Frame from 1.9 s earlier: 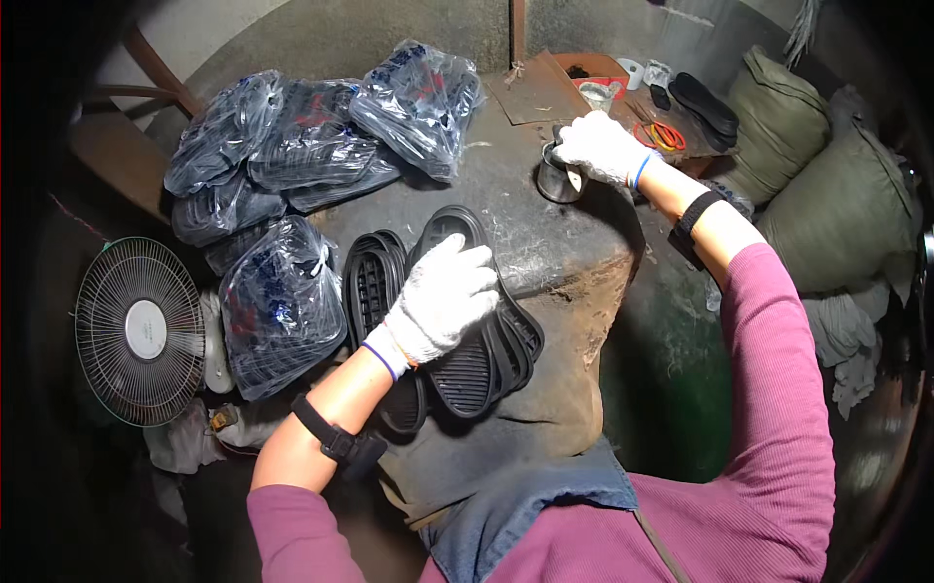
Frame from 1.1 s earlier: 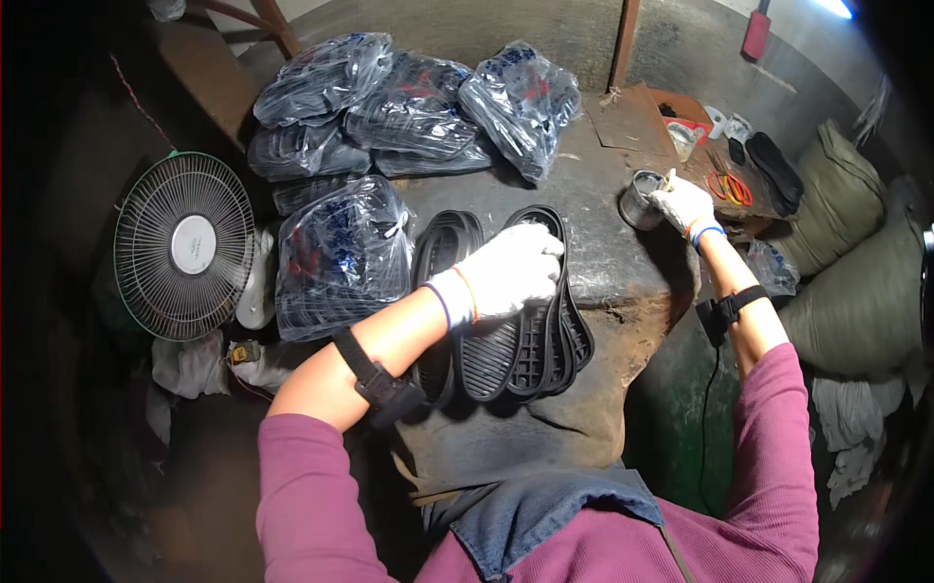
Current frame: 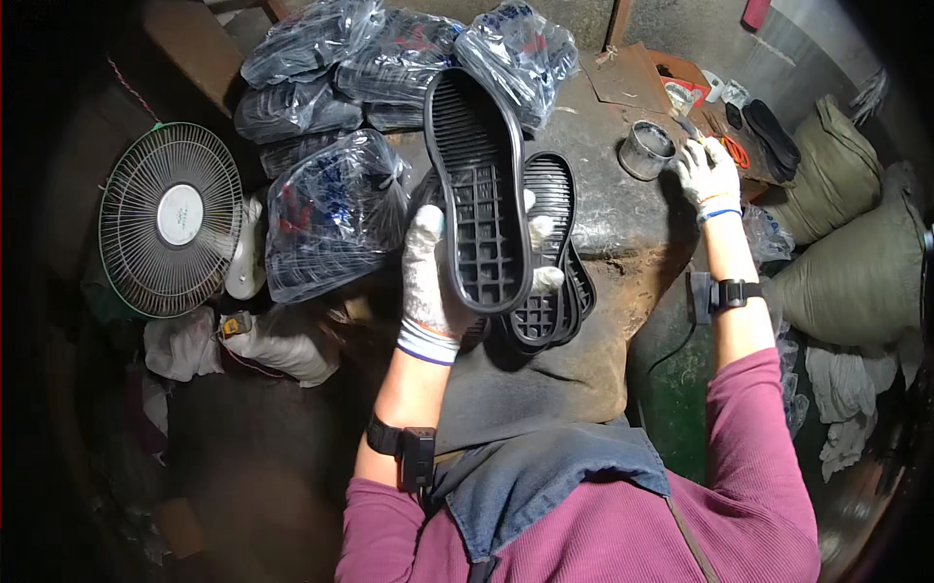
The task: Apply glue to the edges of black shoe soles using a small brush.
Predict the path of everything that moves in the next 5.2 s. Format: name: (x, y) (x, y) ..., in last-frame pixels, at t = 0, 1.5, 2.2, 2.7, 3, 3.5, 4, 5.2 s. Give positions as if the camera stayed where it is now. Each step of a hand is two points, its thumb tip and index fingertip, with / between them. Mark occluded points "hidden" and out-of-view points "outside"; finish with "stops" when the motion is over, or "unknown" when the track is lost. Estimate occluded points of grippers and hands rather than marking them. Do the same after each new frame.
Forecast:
small wooden-handled glue brush: (696, 137) (553, 302) (594, 144) (562, 162) (596, 167) (563, 169) (496, 297) (524, 146)
black rubber shoe sole: (477, 192) (492, 208) (535, 236) (532, 254) (522, 259) (512, 256) (471, 224) (463, 223)
left hand: (425, 210)/(496, 189) (448, 210)/(499, 216) (501, 241)/(509, 212) (479, 237)/(544, 249) (465, 240)/(542, 250) (456, 243)/(529, 253) (428, 245)/(476, 226) (425, 258)/(429, 229)
right hand: (703, 142)/(689, 136) (552, 306)/(547, 285) (586, 158)/(582, 147) (562, 163)/(554, 147) (578, 174)/(573, 159) (558, 183)/(551, 169) (501, 312)/(486, 289) (492, 172)/(500, 158)

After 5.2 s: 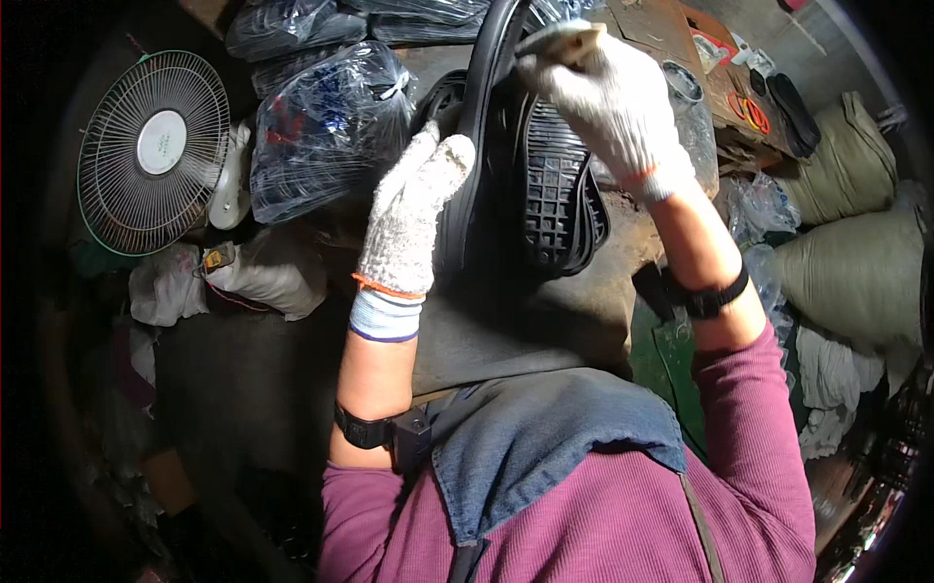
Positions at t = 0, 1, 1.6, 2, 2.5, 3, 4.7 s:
small wooden-handled glue brush: (552, 48) (563, 13) (501, 114) (465, 226) (452, 233) (506, 201) (721, 83)
black rubber shoe sole: (470, 131) (478, 157) (470, 169) (439, 142) (369, 123) (439, 234) hidden
black rubber shoe sole: (440, 159) (440, 159) (440, 159) (440, 159) (440, 159) (440, 159) (441, 179)
left hand: (424, 167)/(430, 138) (409, 166)/(483, 169) (410, 172)/(489, 165) (381, 171)/(437, 142) (303, 180)/(358, 143) (438, 271)/(423, 239) (434, 181)/(462, 157)
right hand: (514, 70)/(521, 59) (552, 13)/(557, 6) (509, 127)/(500, 116) (463, 246)/(442, 220) (475, 232)/(460, 212) (498, 210)/(491, 196) (735, 88)/(730, 72)

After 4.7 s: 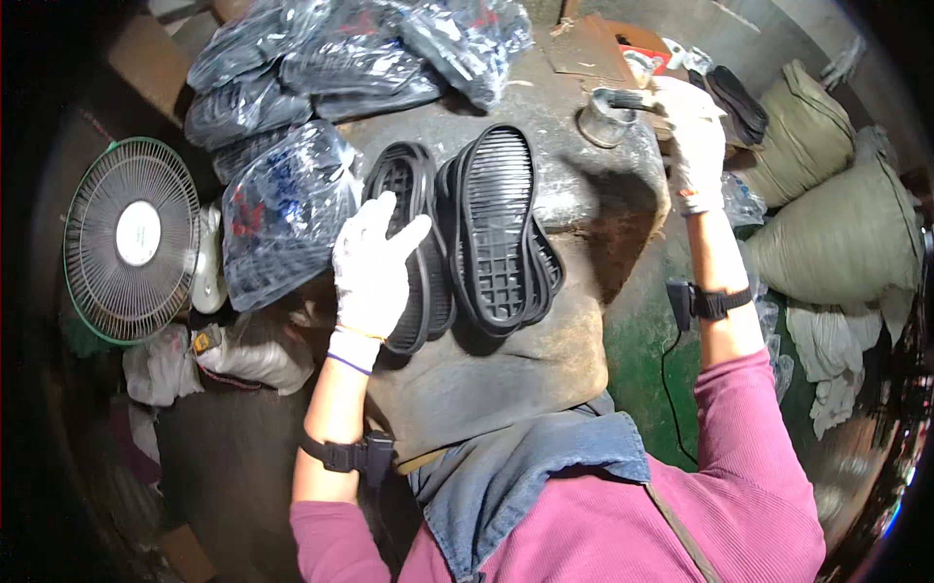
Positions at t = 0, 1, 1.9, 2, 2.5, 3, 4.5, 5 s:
small wooden-handled glue brush: (652, 101) (657, 101) (490, 158) (488, 195) (521, 243) (526, 157) (447, 275) (471, 291)
black rubber shoe sole: (401, 248) (408, 171) (475, 219) (465, 208) (456, 190) (467, 228) (425, 223) (384, 195)
left hand: (392, 252)/(415, 227) (370, 160)/(426, 145) (415, 216)/(492, 213) (409, 215)/(472, 202) (424, 227)/(426, 189) (425, 232)/(461, 225) (364, 248)/(422, 211) (320, 244)/(387, 199)
right hand: (667, 102)/(660, 86) (670, 98)/(659, 97) (511, 158)/(495, 139) (502, 191)/(491, 173) (513, 252)/(509, 244) (523, 159)/(512, 149) (456, 293)/(436, 273) (476, 306)/(464, 286)

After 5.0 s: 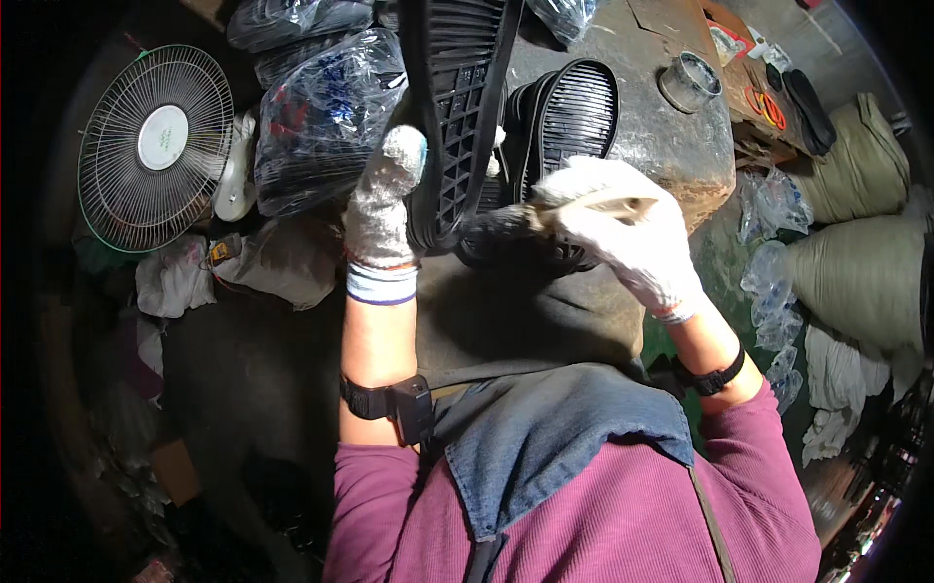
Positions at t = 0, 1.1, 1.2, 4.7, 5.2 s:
small wooden-handled glue brush: (552, 219) (605, 34) (576, 39) (576, 106) (623, 94)
black rubber shoe sole: (457, 102) (509, 130) (485, 134) (231, 435) hidden
left hand: (382, 137)/(462, 106) (437, 163)/(460, 151) (431, 169)/(455, 156) (243, 476)/(245, 420) (383, 214)/(380, 200)
right hand: (555, 236)/(544, 212) (561, 51)/(567, 43) (562, 41)/(567, 34) (593, 106)/(567, 98) (671, 127)/(663, 106)

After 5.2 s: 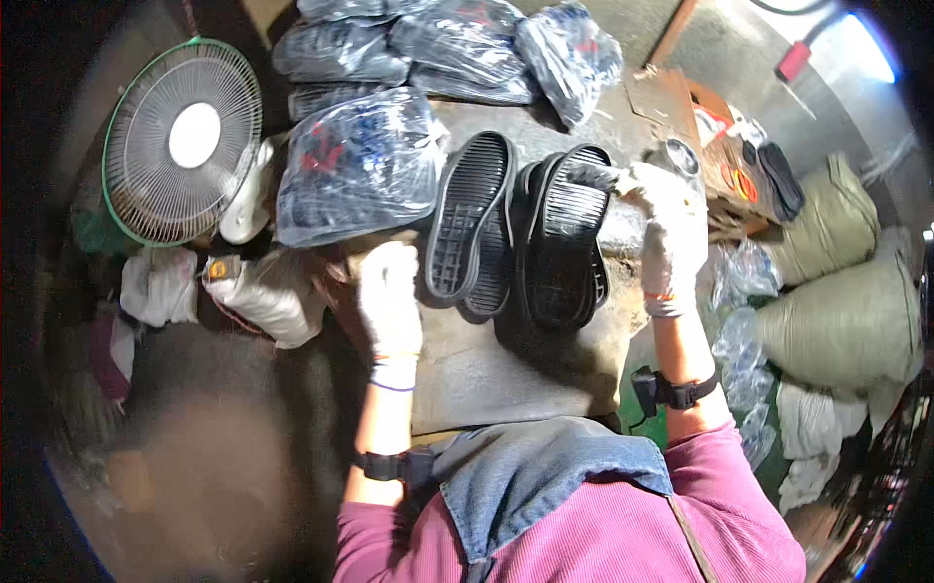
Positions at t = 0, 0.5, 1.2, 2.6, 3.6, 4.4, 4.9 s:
small wooden-handled glue brush: (619, 181) (704, 161) (717, 155) (596, 264) (635, 181) (625, 162) (601, 153)
black rubber shoe sole: (467, 216) (452, 218) (527, 143) (541, 190) (560, 224) (546, 228) (548, 225)
left hand: (397, 266)/(394, 252) (421, 250)/(414, 242) (456, 185)/(529, 155) (497, 220)/(504, 191) (527, 240)/(547, 237) (480, 217)/(547, 220) (480, 217)/(549, 217)
right hand: (656, 211)/(651, 192) (718, 160)/(714, 152) (717, 158)/(715, 151) (589, 267)/(583, 252) (635, 181)/(629, 170) (613, 162)/(612, 149) (588, 164)/(586, 138)

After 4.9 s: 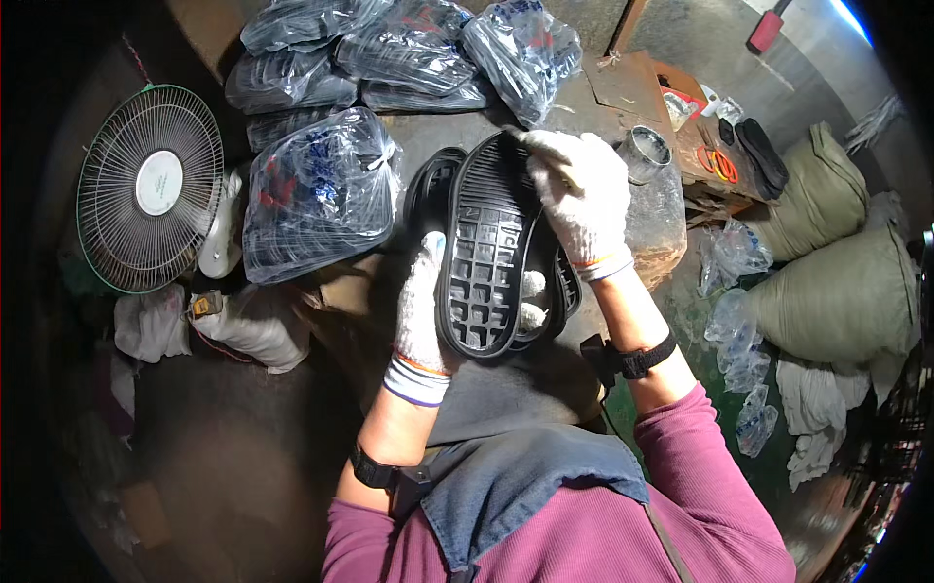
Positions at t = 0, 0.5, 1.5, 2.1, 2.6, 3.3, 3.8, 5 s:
small wooden-handled glue brush: (543, 157) (489, 183) (447, 314) (437, 185) (423, 254) (416, 358) (415, 331) (480, 169)
black rubber shoe sole: (490, 243) (465, 241) (380, 210) (418, 249) (409, 245) (376, 228) (327, 226) (363, 304)
left hand: (426, 240)/(497, 231) (415, 236)/(483, 221) (318, 283)/(390, 216) (360, 250)/(430, 229) (425, 291)/(420, 246) (320, 258)/(377, 221) (243, 303)/(324, 222) (291, 315)/(376, 297)
right hand: (531, 170)/(524, 144) (496, 195)/(480, 177) (445, 323)/(438, 309) (430, 193)/(418, 176) (412, 270)/(400, 253) (415, 367)/(392, 353) (418, 334)/(411, 310) (473, 172)/(473, 158)

